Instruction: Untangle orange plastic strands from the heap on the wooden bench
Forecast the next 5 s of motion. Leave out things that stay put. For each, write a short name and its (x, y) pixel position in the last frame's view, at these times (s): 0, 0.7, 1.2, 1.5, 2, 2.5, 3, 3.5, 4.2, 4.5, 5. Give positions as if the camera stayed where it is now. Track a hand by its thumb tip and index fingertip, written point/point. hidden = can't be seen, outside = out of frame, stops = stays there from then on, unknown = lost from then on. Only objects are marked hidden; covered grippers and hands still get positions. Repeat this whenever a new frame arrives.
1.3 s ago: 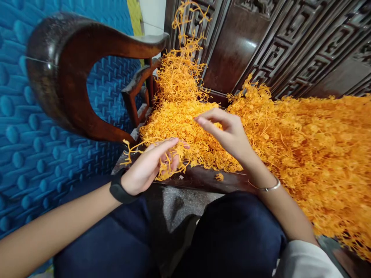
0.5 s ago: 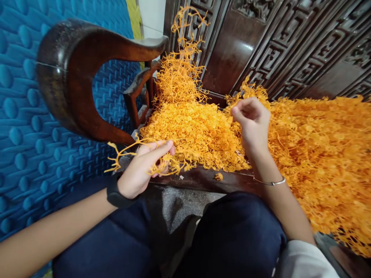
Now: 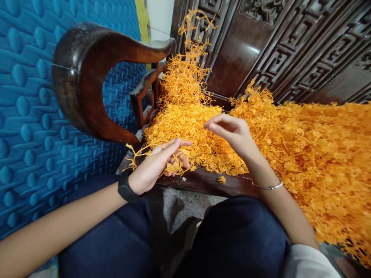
branched orange plastic strand: (165, 160) (160, 164) (146, 159) (144, 150) (159, 145) (165, 156) (164, 160) (164, 159) (173, 153) (174, 173) (171, 146)
left hand: (185, 140)/(194, 145) (185, 153)/(179, 167) (167, 132)/(159, 155) (154, 122)/(154, 141) (162, 122)/(170, 128) (197, 159)/(197, 145) (193, 149)/(195, 155) (188, 147)/(185, 156) (191, 133)/(185, 148) (187, 144)/(185, 162) (171, 116)/(196, 139)
right hand: (206, 129)/(203, 127) (191, 160)/(193, 163) (217, 119)/(221, 104) (188, 149)/(181, 136) (204, 136)/(205, 132) (204, 140)/(209, 136) (209, 136)/(208, 128) (178, 175)/(177, 179) (203, 114)/(208, 121) (241, 101)/(243, 100) (215, 124)/(210, 123)

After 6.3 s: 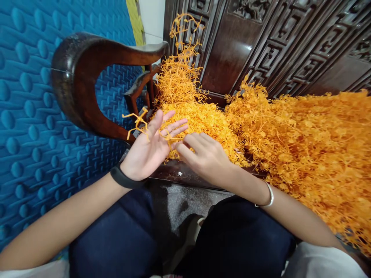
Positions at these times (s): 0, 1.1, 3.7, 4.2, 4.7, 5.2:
branched orange plastic strand: (157, 131) (158, 169) (146, 141) (146, 141) (148, 142) (140, 150)
left hand: (159, 108)/(179, 112) (176, 138)/(171, 149) (156, 128)/(156, 137) (157, 128)/(158, 138) (155, 126)/(158, 135) (155, 134)/(158, 142)
right hand: (177, 153)/(178, 152) (249, 96)/(248, 100) unknown

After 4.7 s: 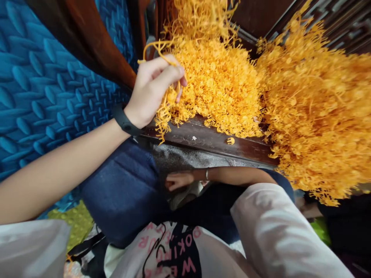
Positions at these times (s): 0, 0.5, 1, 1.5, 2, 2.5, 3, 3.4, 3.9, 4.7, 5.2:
branched orange plastic strand: (168, 93) (165, 103) (165, 111) (188, 131) (218, 144) (280, 5) (240, 63) (220, 98) (225, 97) (211, 104) (215, 102)
left hand: (180, 68)/(186, 83) (189, 79)/(190, 93) (194, 83)/(188, 99) (221, 112)/(210, 124) (250, 126)/(240, 137) outside (257, 52)/(254, 38) (242, 78)/(233, 76) (245, 91)/(235, 98) (230, 76)/(221, 88) (231, 94)/(222, 104)
right hand: (166, 192)/(165, 186) (260, 47)/(253, 39) (256, 7)/outside (208, 70)/(213, 54) (243, 43)/(245, 28) (281, 41)/(283, 37) (249, 72)/(246, 68) (272, 62)/(275, 64) (244, 68)/(247, 70) (252, 62)/(254, 49) (240, 84)/(237, 81)

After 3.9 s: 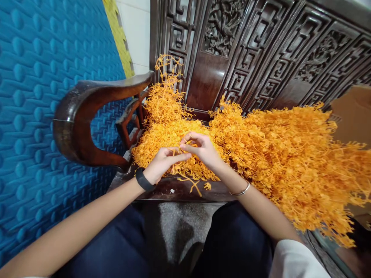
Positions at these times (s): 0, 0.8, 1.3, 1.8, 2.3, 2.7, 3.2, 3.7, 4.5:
branched orange plastic strand: (179, 161) (172, 166) (175, 163) (175, 166) (175, 175) (174, 169) (171, 165) (174, 167) (173, 162)
left hand: (189, 155)/(187, 159) (178, 148)/(177, 153) (184, 157)/(183, 162) (180, 152)/(177, 160) (183, 166)/(179, 174) (181, 153)/(177, 159) (179, 152)/(176, 158) (179, 155)/(176, 165) (179, 152)/(177, 158)
right hand: (183, 144)/(186, 144) (201, 130)/(199, 124) (187, 150)/(186, 148) (190, 137)/(191, 138) (213, 117)/(212, 119) (201, 125)/(200, 126) (202, 130)/(200, 130) (207, 131)/(209, 132) (186, 149)/(182, 143)

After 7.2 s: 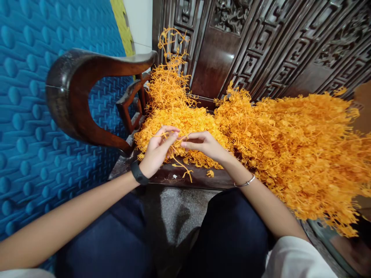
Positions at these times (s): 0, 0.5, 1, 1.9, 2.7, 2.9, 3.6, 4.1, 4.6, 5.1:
branched orange plastic strand: (175, 149) (179, 143) (177, 148) (168, 150) (168, 162) (174, 156) (173, 145) (172, 145) (167, 147) (170, 147)
left hand: (179, 134)/(178, 132) (181, 137)/(180, 130) (184, 141)/(182, 143) (182, 138)/(179, 140) (181, 146)/(176, 153) (188, 147)/(183, 149) (179, 138)/(184, 131) (184, 142)/(183, 120) (182, 139)/(175, 143) (175, 130)/(181, 131)
right hand: (181, 147)/(181, 148) (186, 144)/(185, 138) (188, 140)/(190, 138) (186, 138)/(189, 138) (237, 105)/(238, 107) (216, 116)/(217, 114) (189, 136)/(187, 134) (185, 147)/(180, 138) (194, 133)/(200, 135) (216, 124)/(215, 121)

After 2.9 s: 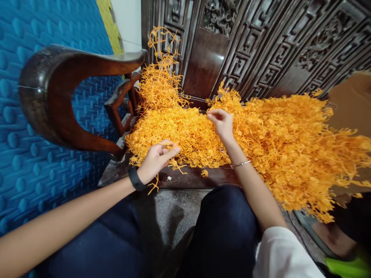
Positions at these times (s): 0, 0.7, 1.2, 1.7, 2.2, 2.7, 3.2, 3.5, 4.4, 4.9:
branched orange plastic strand: (167, 158) (166, 147) (165, 146) (159, 149) (163, 149) (171, 141) (171, 148) (188, 119) (209, 30) (169, 56)
left hand: (181, 149)/(176, 150) (172, 140)/(177, 132) (177, 144)/(176, 122) (176, 141)/(168, 144) (168, 131)/(174, 132) (159, 126)/(178, 126) (166, 127)/(178, 124) (159, 122)/(176, 121) (197, 206)/(187, 204) (195, 201)/(185, 195)
right hand: (208, 117)/(209, 114) (182, 138)/(180, 136) (178, 148)/(173, 140) (187, 134)/(193, 136) (208, 124)/(207, 122) (202, 120)/(200, 110) (174, 147)/(176, 146) (198, 126)/(198, 127) (221, 32)/(218, 37) (180, 34)/(182, 38)

